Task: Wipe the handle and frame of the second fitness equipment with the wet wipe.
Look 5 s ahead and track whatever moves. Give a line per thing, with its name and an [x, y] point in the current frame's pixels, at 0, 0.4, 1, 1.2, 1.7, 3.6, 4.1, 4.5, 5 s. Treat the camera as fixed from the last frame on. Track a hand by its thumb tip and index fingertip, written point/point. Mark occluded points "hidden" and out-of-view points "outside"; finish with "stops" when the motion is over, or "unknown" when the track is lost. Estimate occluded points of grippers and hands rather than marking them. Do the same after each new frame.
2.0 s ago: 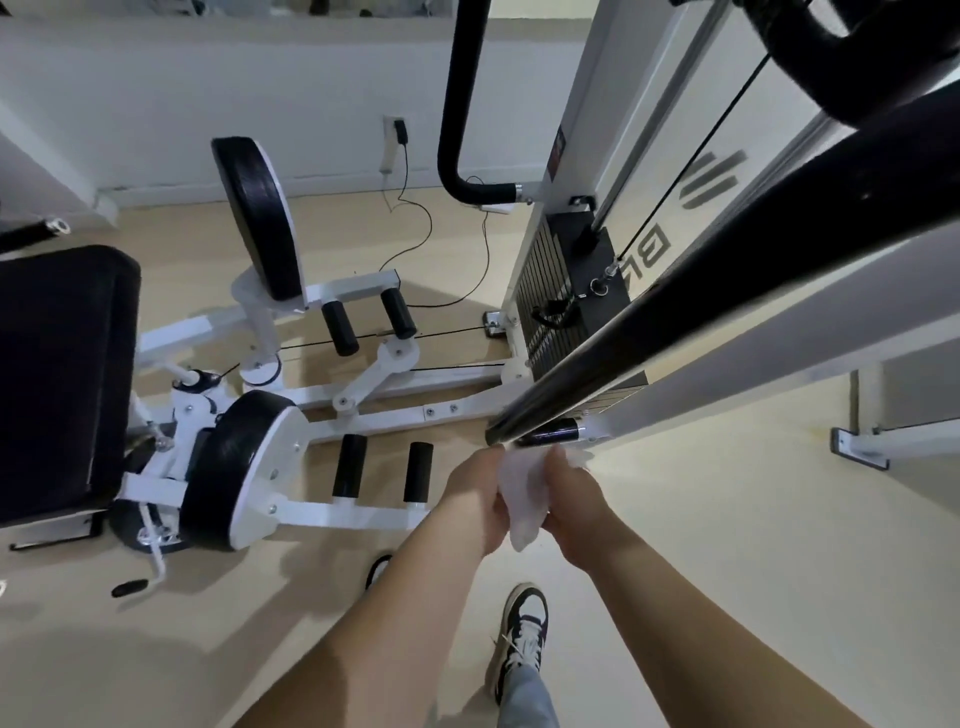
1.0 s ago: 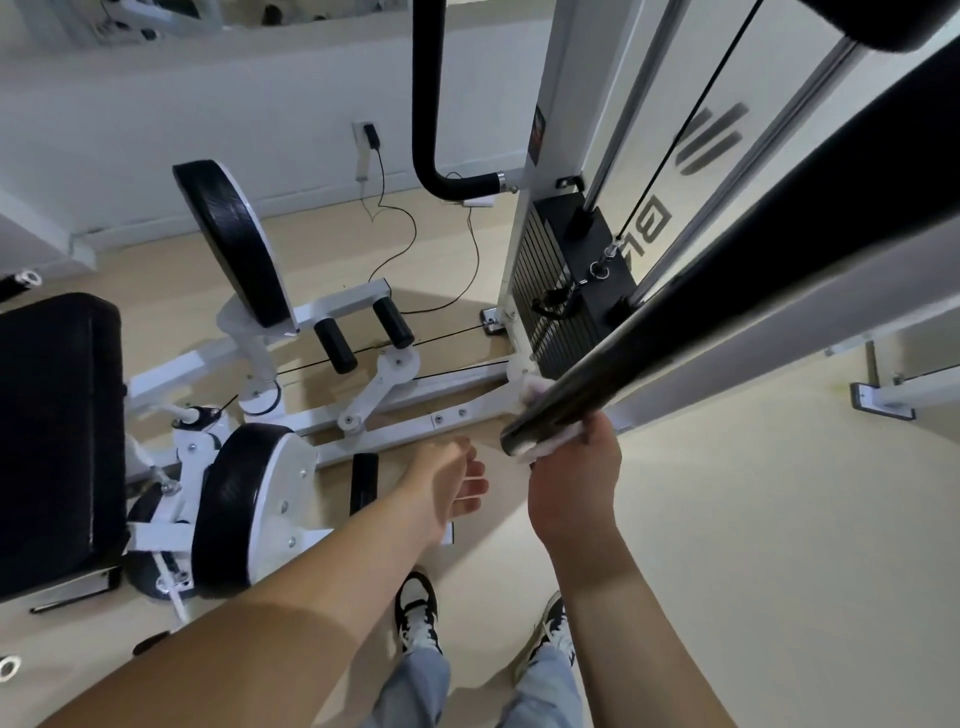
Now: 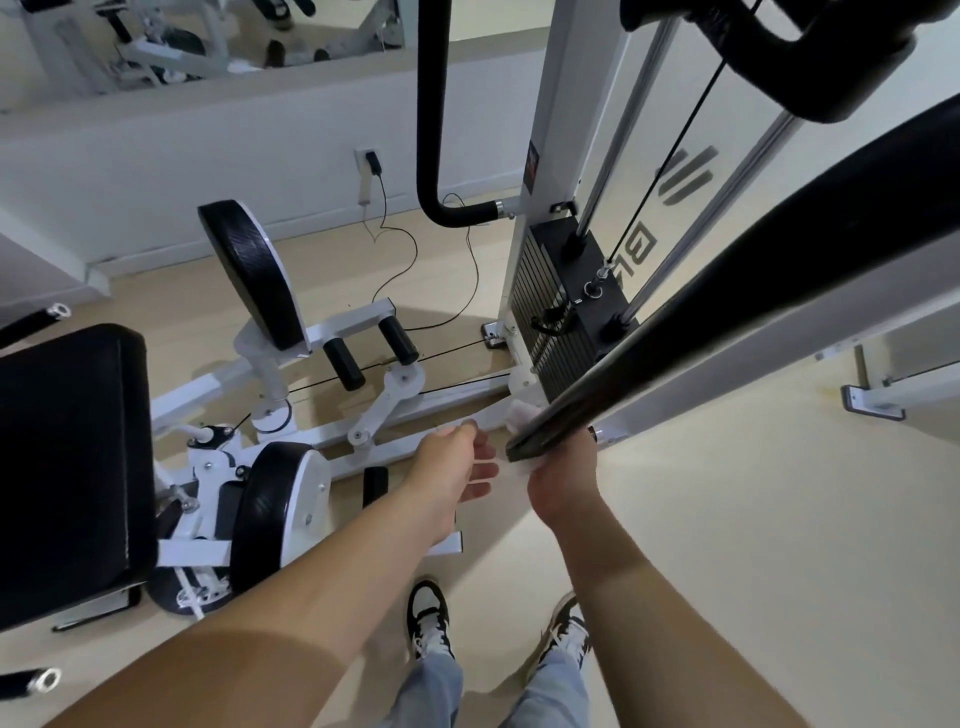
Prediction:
white wet wipe: [528, 450] [570, 412] [626, 457] [545, 513] [435, 409] hidden [530, 397] [702, 338] [699, 343]
left hand: [468, 428]/[488, 439] [497, 435]/[510, 439] [530, 440]/[532, 478] [533, 465]/[565, 509] [463, 400]/[484, 430] [575, 430]/[549, 432] [552, 353]/[584, 387] [584, 285]/[663, 329] [606, 288]/[655, 311]
right hand: [533, 418]/[523, 406] [581, 402]/[557, 390] [678, 450]/[619, 413] [588, 466]/[544, 474] [602, 453]/[583, 462] [634, 425]/[617, 428] [645, 400]/[626, 400] [677, 394]/[659, 394] [719, 335]/[668, 352]

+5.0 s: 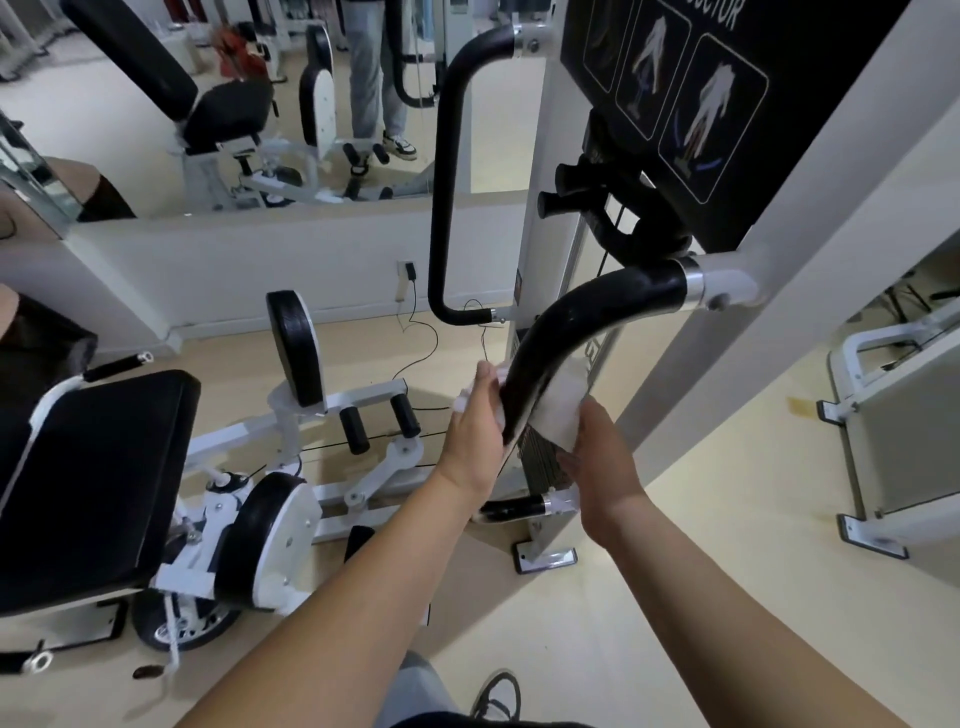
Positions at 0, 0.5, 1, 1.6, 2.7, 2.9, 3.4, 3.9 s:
white wet wipe: [555, 405] [520, 519] [621, 485] [506, 387] [473, 439] [470, 441] [491, 440] [518, 439]
left hand: [485, 361]/[530, 382] [491, 462]/[528, 490] [460, 472]/[477, 485] [431, 430]/[445, 443] [443, 433]/[454, 441] [441, 438]/[453, 445] [450, 428]/[461, 431] [442, 428]/[453, 449]
right hand: [571, 402]/[542, 412] [548, 457]/[517, 489] [643, 454]/[615, 460] [553, 384]/[518, 384] [486, 486]/[471, 457] [478, 487]/[463, 459] [452, 490]/[478, 450] [472, 452]/[485, 422]

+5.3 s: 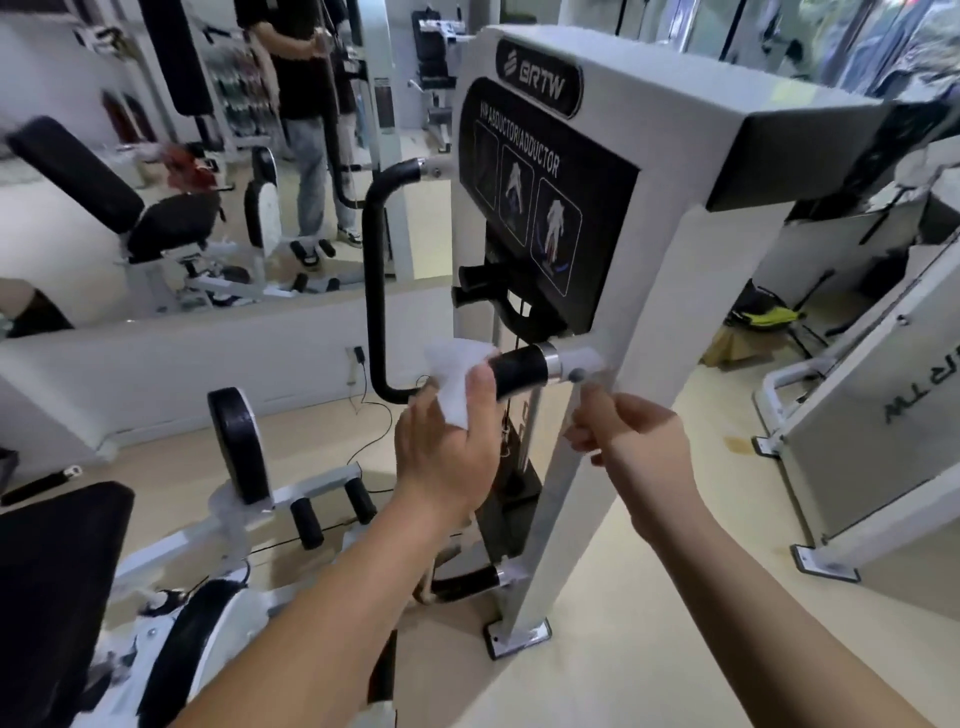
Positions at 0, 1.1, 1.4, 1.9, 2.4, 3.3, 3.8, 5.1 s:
white wet wipe: [458, 375] [530, 327] [456, 375] [474, 419] [400, 532] [534, 435] [463, 356] [439, 513]
left hand: [476, 363]/[507, 375] [557, 313]/[542, 348] [481, 367]/[492, 410] [421, 362]/[461, 393] [406, 501]/[423, 528] [404, 446]/[420, 439] [365, 439]/[385, 437] [358, 498]/[380, 508]
right hand: [585, 386]/[573, 430] [606, 335]/[693, 330] [605, 336]/[695, 333] [607, 336]/[695, 333] [580, 401]/[632, 431] [565, 390]/[526, 397] [562, 365]/[514, 351] [386, 543]/[427, 525]

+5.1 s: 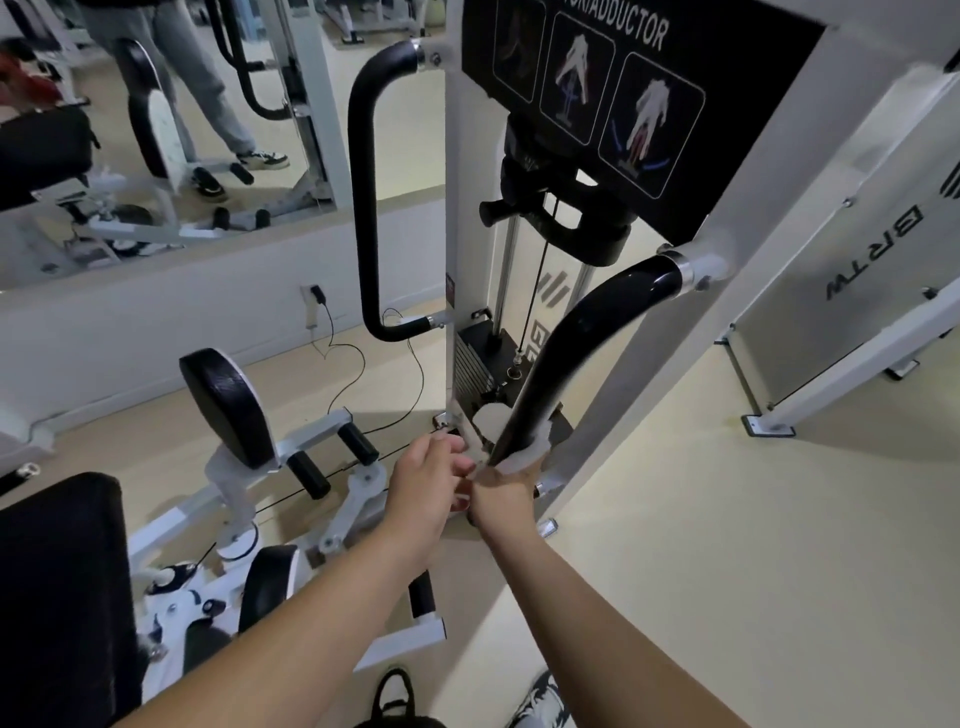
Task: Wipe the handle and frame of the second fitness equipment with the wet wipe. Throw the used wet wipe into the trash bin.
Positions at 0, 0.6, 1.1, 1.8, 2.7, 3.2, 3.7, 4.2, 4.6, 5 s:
white wet wipe: [510, 443] [569, 411] [497, 423] [418, 578] outside hidden hidden outside outside outside
left hand: [442, 443]/[466, 449] [384, 469]/[405, 471] [400, 467]/[421, 474] [389, 580]/[395, 565] outside unknown
right hand: [470, 480]/[493, 456] [502, 439]/[545, 400] [505, 472]/[513, 420] [448, 562]/[422, 561] outside unknown

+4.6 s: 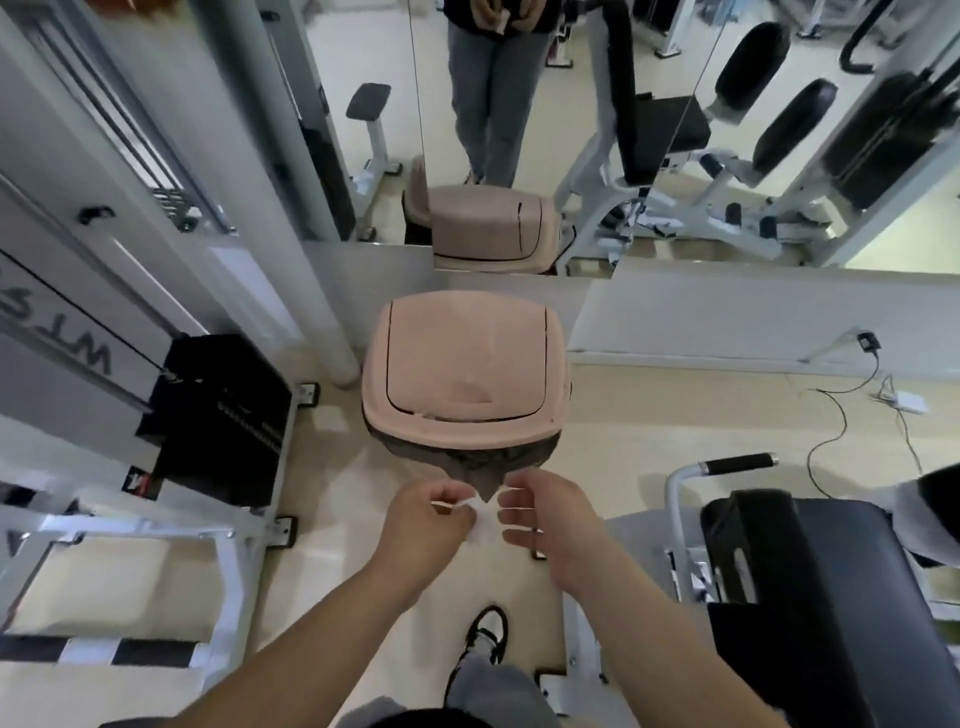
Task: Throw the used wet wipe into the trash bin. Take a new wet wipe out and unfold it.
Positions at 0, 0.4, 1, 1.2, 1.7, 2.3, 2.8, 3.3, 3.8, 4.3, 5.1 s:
white wet wipe: [473, 515] [454, 408] [427, 394] [411, 399] hidden hidden hidden hidden hidden hidden hidden
pink trash bin swing lid: [466, 357] [466, 357] [460, 336] [464, 337] [459, 334] [465, 348] [465, 348] hidden hidden hidden hidden
left hand: [469, 509]/[478, 499] [444, 407]/[452, 398] [418, 410]/[427, 400] [413, 426]/[408, 423] [409, 419]/[411, 413] [512, 353]/[514, 360] [673, 702]/[680, 701] unknown
right hand: [513, 486]/[501, 488] [523, 359]/[493, 392] [455, 344]/[458, 357] [448, 351]/[459, 356] [459, 351]/[462, 357] [535, 355]/[522, 360] outside unknown

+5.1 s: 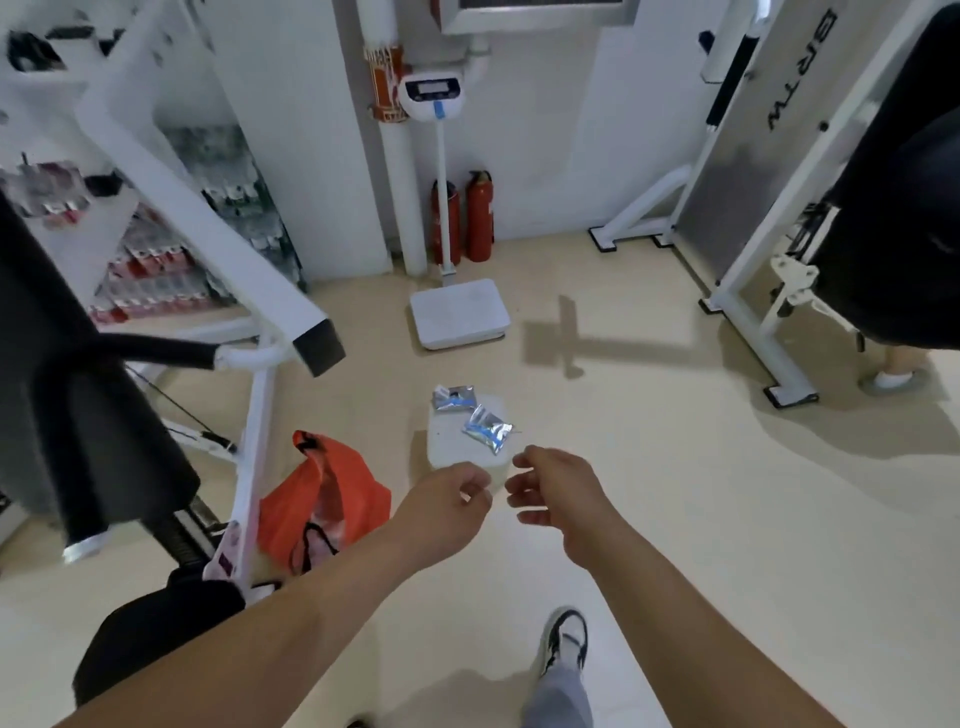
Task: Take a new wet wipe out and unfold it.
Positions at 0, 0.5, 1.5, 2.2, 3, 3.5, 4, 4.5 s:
left hand: [483, 494]/[488, 485] [508, 419]/[510, 419] [488, 426]/[487, 428] [489, 421]/[489, 425] [492, 415]/[494, 419] [493, 412]/[486, 406] [480, 409]/[480, 420] [470, 395]/[474, 402]
right hand: [524, 465]/[513, 469] [536, 403]/[530, 408] [494, 427]/[503, 429] [496, 422]/[491, 418] [503, 416]/[497, 411] [494, 423]/[492, 420] [495, 421]/[495, 418] [491, 428]/[496, 422]

